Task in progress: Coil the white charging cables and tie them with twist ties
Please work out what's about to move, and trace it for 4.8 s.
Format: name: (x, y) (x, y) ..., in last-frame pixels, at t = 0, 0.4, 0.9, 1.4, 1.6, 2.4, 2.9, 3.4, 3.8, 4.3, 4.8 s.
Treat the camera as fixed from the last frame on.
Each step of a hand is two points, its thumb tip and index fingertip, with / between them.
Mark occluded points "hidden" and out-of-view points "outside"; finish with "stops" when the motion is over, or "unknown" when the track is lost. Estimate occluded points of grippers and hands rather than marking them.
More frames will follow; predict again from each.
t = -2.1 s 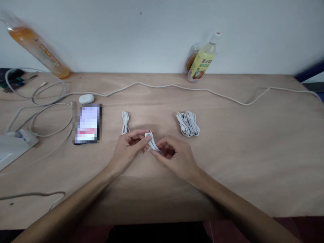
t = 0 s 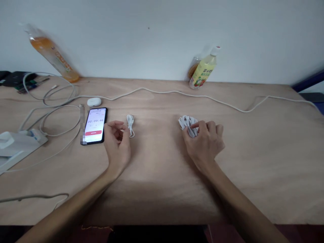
coiled white charging cable: (131, 126) (130, 126) (139, 128) (155, 145) (156, 147) (154, 140) (156, 141) (156, 141) (156, 142) (157, 144) (157, 146)
white twist tie: (131, 126) (130, 127) (138, 129) (155, 145) (157, 147) (157, 141) (158, 141) (159, 143) (159, 144) stops
left hand: (130, 128)/(122, 126) (133, 129)/(125, 124) (138, 131)/(133, 124) (154, 146)/(155, 134) (156, 148)/(157, 135) (159, 142)/(161, 141) (159, 141)/(161, 142) (158, 143)/(160, 145) (160, 143)/(159, 146) stops
right hand: (190, 126)/(191, 129) (188, 128)/(189, 126) (183, 131)/(181, 131) (161, 146)/(156, 140) (159, 148)/(158, 145) (162, 145)/(161, 147) (163, 143)/(162, 145) (161, 144)/(162, 147) (163, 145)/(163, 148) (165, 144)/(161, 146) (165, 144)/(160, 148)

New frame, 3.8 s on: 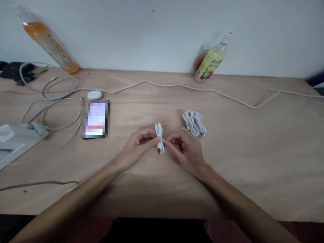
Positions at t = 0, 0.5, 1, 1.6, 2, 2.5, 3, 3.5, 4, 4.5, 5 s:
left hand: (163, 139)/(162, 142) (164, 140)/(162, 144) (164, 141)/(164, 143) (163, 138)/(162, 140) (163, 138)/(161, 140) (163, 137)/(160, 139) (165, 141)/(165, 142) (164, 140)/(166, 138) (164, 142)/(167, 138) (165, 140)/(168, 135) (160, 135)/(163, 142)
right hand: (166, 141)/(166, 144) (168, 140)/(165, 142) (168, 140)/(163, 143) (165, 141)/(164, 143) (162, 143)/(163, 145) (167, 141)/(164, 144) (169, 138)/(168, 142) (168, 138)/(169, 141) (165, 137)/(164, 137) (163, 141)/(164, 142) (162, 142)/(164, 147)

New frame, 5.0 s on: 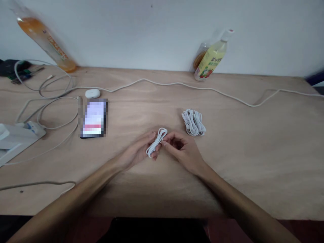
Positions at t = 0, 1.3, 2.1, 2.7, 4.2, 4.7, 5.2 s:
coiled white charging cable: (156, 142) (142, 131) (144, 132) (149, 135) stops
white twist tie: (161, 142) (163, 132) (161, 135) stops
left hand: (158, 134)/(162, 140) (163, 137)/(160, 135) (164, 136)/(155, 142) (166, 141)/(160, 146) (159, 138)/(155, 144) stops
right hand: (161, 141)/(162, 146) (164, 137)/(166, 139) (163, 137)/(162, 137) (163, 139)/(163, 141) stops

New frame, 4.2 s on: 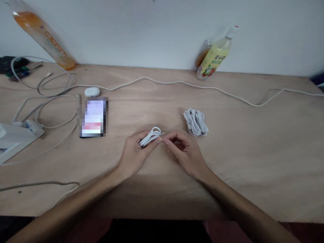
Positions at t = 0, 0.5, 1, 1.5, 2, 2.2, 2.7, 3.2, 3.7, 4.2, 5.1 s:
coiled white charging cable: (150, 137) (149, 135) (150, 136) (152, 138) (150, 137) (150, 137) (150, 136) (150, 137) (150, 137) (144, 132) (149, 135)
white twist tie: (162, 137) (162, 137) (162, 136) (164, 137) (163, 136) (163, 136) (163, 137) (162, 135) (163, 136) (160, 136) (161, 144)
left hand: (161, 139)/(157, 144) (161, 139)/(157, 144) (163, 139)/(158, 144) (163, 141)/(160, 145) (162, 140)/(158, 145) (162, 139)/(159, 143) (162, 140)/(159, 145) (163, 139)/(160, 143) (163, 140)/(160, 143) (158, 133)/(153, 139) (162, 139)/(151, 147)

